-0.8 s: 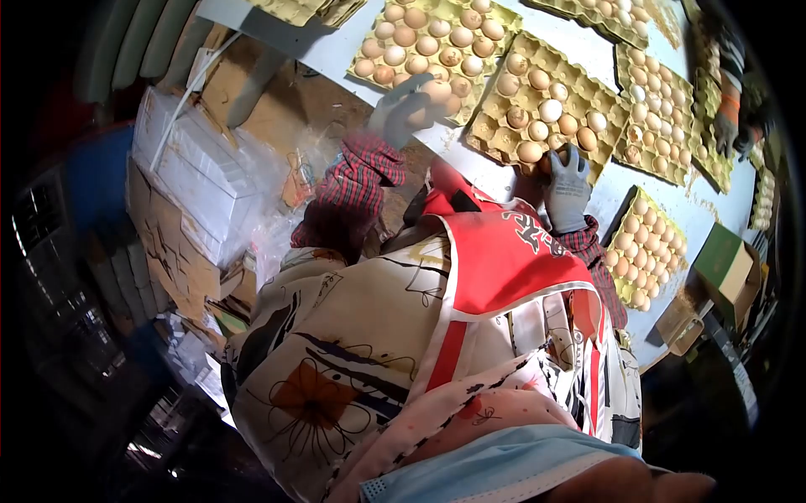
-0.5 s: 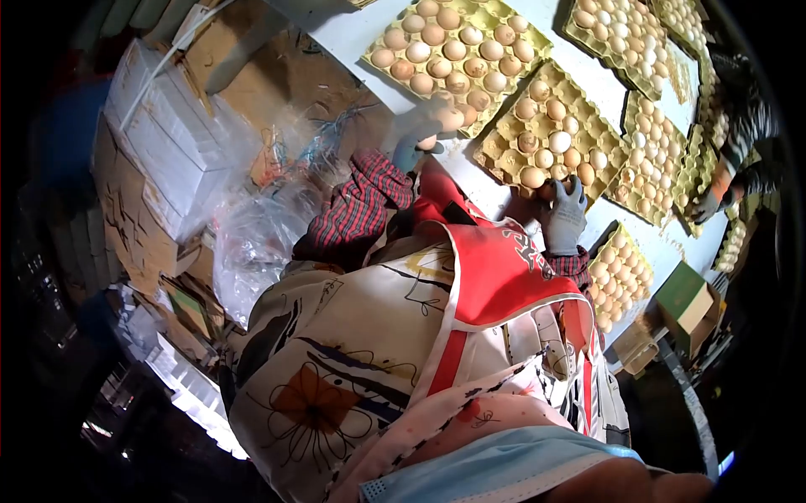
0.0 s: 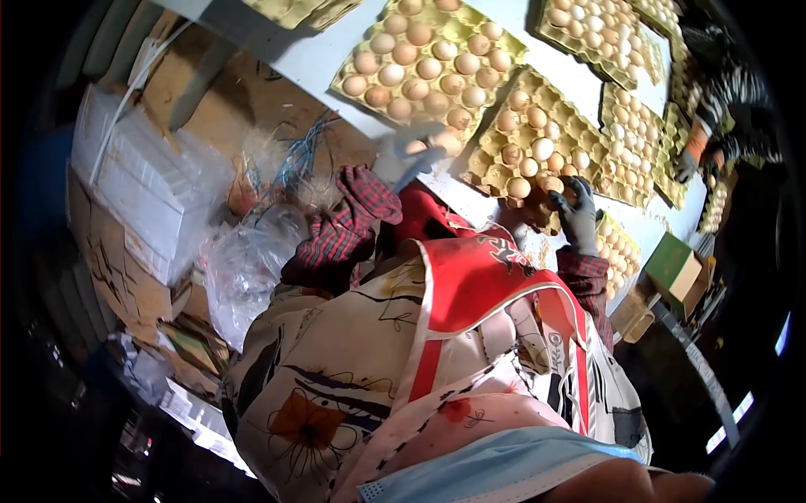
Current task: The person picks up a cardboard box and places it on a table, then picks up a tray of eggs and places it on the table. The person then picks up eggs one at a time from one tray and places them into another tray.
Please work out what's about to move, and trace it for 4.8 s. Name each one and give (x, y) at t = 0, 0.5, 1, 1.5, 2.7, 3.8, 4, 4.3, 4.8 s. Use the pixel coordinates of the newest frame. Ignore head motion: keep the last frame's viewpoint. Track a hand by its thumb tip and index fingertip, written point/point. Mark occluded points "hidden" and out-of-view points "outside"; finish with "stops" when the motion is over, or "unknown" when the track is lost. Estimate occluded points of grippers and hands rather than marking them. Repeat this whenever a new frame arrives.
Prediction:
brown egg: (455, 2) (455, 2) (455, 2) (455, 2) (490, 13) hidden hidden hidden hidden
pale egg: (492, 30) (492, 30) (492, 30) (492, 30) (551, 72) hidden hidden hidden hidden
light brown egg: (500, 60) (500, 60) (500, 60) (500, 60) (560, 99) hidden hidden hidden hidden
brown egg: (479, 44) (479, 44) (479, 44) (479, 44) (479, 44) (479, 44) (487, 40) (502, 33) (521, 56)
light brown egg: (395, 24) (395, 24) (395, 24) (395, 24) (395, 24) (395, 24) (395, 24) (404, 16) (418, 3)
cream egg: (445, 50) (445, 50) (445, 50) (445, 50) hidden hidden hidden (420, 11) hidden
white egg: (467, 63) (467, 63) (467, 63) (467, 63) (467, 63) (467, 63) (474, 65) (485, 69) (506, 77)
left hand: (442, 152)/(444, 133) (482, 180)/(490, 160) (519, 165)/(533, 145) (446, 91)/(446, 68) (493, 24)/(490, 8) (477, 70)/(477, 48) (471, 78)/(467, 54) (436, 6)/(430, 1) (428, 11)/outside
right hand: (554, 193)/(565, 180) (537, 212)/(550, 194) (566, 169)/(580, 155) (574, 125)/(585, 119) (552, 92)/(562, 74) (511, 78)/(517, 61) (479, 44)/(478, 32) (485, 30)/(482, 22) (514, 53)/(509, 37)

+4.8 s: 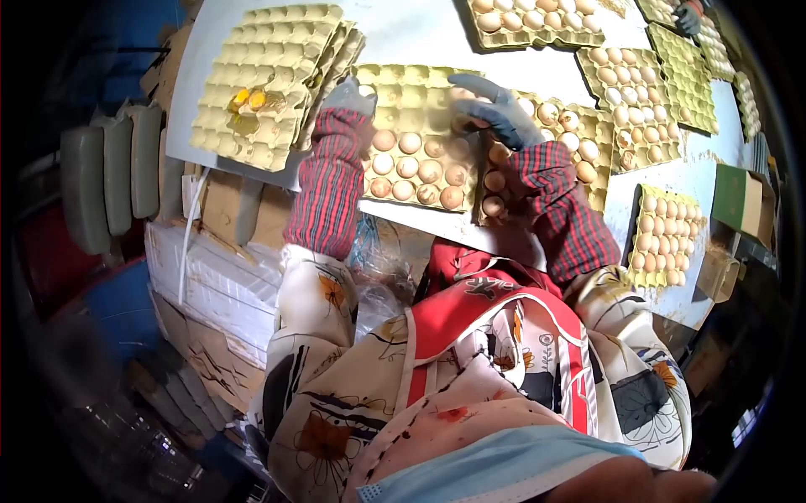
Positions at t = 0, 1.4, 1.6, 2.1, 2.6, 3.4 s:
brown egg: (462, 97) (499, 106) stops
white egg: (463, 123) (524, 109) stops
cream egg: (458, 150) hidden hidden (470, 127) (499, 194) hidden
left hand: (377, 95)/(355, 85) (612, 144)/(620, 127) (499, 168)/(499, 145) (374, 120)/(357, 110) (417, 154)/(421, 131) (598, 236)/(606, 218)
right hand: (451, 102)/(443, 85) (588, 187)/(604, 171) (569, 178)/(588, 158) (460, 139)/(456, 121) (513, 201)/(518, 183) (614, 238)/(617, 226)

